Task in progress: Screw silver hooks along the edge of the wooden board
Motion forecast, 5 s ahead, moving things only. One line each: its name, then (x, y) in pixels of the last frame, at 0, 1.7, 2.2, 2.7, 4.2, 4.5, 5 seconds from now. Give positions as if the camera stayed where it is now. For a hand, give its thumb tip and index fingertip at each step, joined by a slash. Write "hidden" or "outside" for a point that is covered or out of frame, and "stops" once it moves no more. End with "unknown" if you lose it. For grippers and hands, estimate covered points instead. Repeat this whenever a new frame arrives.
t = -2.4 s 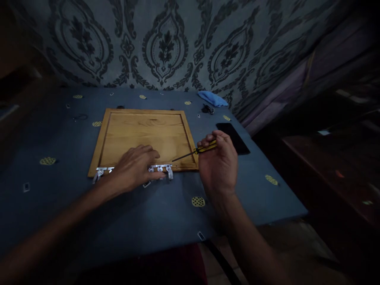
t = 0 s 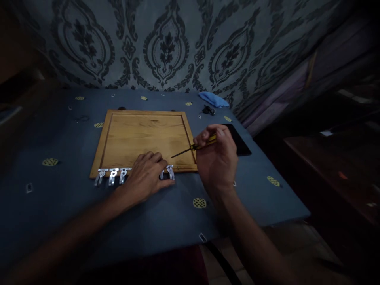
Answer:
yellow-handled screwdriver: (196, 146) (166, 140) stops
silver metal hook: hidden hidden (74, 115) (89, 127) (184, 172) stops
left hand: (174, 182)/(166, 168) (82, 121)/(80, 115) (77, 115)/(77, 110) (81, 130)/(89, 136) (178, 186)/(177, 167) (182, 187)/(178, 171) (178, 184)/(175, 171)

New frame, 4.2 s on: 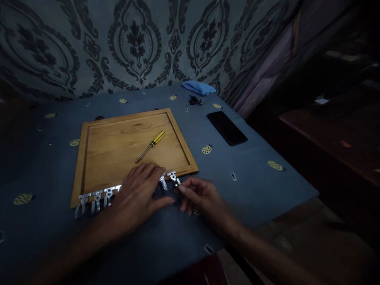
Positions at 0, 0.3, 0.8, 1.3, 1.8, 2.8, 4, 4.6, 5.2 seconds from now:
left hand: (172, 196)/(168, 175) (178, 195)/(170, 178) (173, 191)/(168, 178) (172, 188)/(167, 177) (174, 192)/(164, 176) (176, 193)/(166, 177) (175, 189)/(167, 178) stops
right hand: (176, 184)/(179, 192) (173, 186)/(179, 192) (173, 185)/(178, 193) (183, 186)/(172, 179) (184, 187)/(170, 178) (178, 188)/(170, 180) (180, 189)/(173, 184) stops

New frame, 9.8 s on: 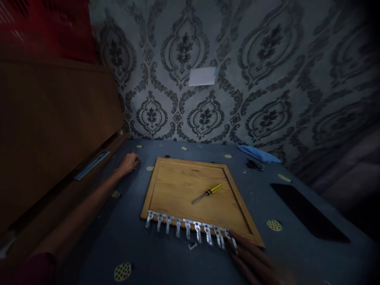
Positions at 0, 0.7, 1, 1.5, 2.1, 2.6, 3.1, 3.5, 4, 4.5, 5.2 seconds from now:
left hand: (142, 161)/(141, 157) (144, 164)/(145, 159) (145, 174)/(144, 170) (144, 169)/(141, 171) (212, 217)/(209, 222) (225, 226)/(227, 231) (226, 227)/(226, 233) (233, 226)/(228, 226) (232, 256)/(224, 237) (231, 253)/(223, 238) (233, 256)/(225, 239)

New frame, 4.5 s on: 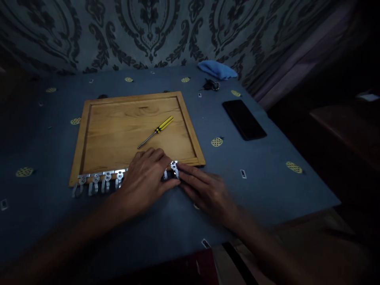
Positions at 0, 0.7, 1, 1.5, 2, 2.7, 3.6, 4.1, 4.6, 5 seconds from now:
yellow-handled screwdriver: (157, 131) (157, 131) (157, 131) (157, 131) (157, 131) (157, 131) (157, 131) (161, 127) (168, 127) (172, 135)
left hand: (176, 178)/(171, 168) (178, 179)/(172, 169) (178, 180)/(172, 169) (178, 180)/(173, 168) (177, 180)/(174, 168) (177, 180)/(174, 168) (175, 179)/(172, 166) (167, 128)/(161, 126) (171, 127)/(171, 123) (177, 139)/(173, 129)
right hand: (183, 181)/(174, 174) (187, 182)/(176, 172) (185, 182)/(176, 169) (185, 181)/(175, 171) (185, 181)/(176, 171) (182, 182)/(171, 166) (180, 180)/(170, 167) (180, 179)/(167, 166) (181, 179)/(168, 168) (180, 179)/(169, 169)

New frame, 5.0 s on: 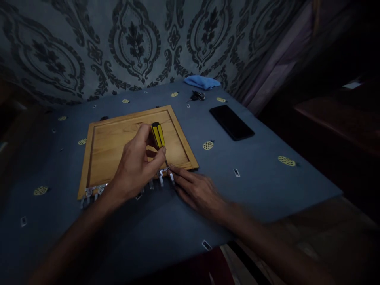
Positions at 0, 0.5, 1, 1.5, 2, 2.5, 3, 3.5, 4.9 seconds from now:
left hand: (165, 147)/(160, 139) (166, 149)/(162, 142) (167, 151)/(163, 143) (172, 148)/(167, 148) (172, 148)/(172, 125) (174, 149)/(179, 132) (174, 148)/(175, 131) (172, 148)/(177, 132) (173, 149)/(179, 134)

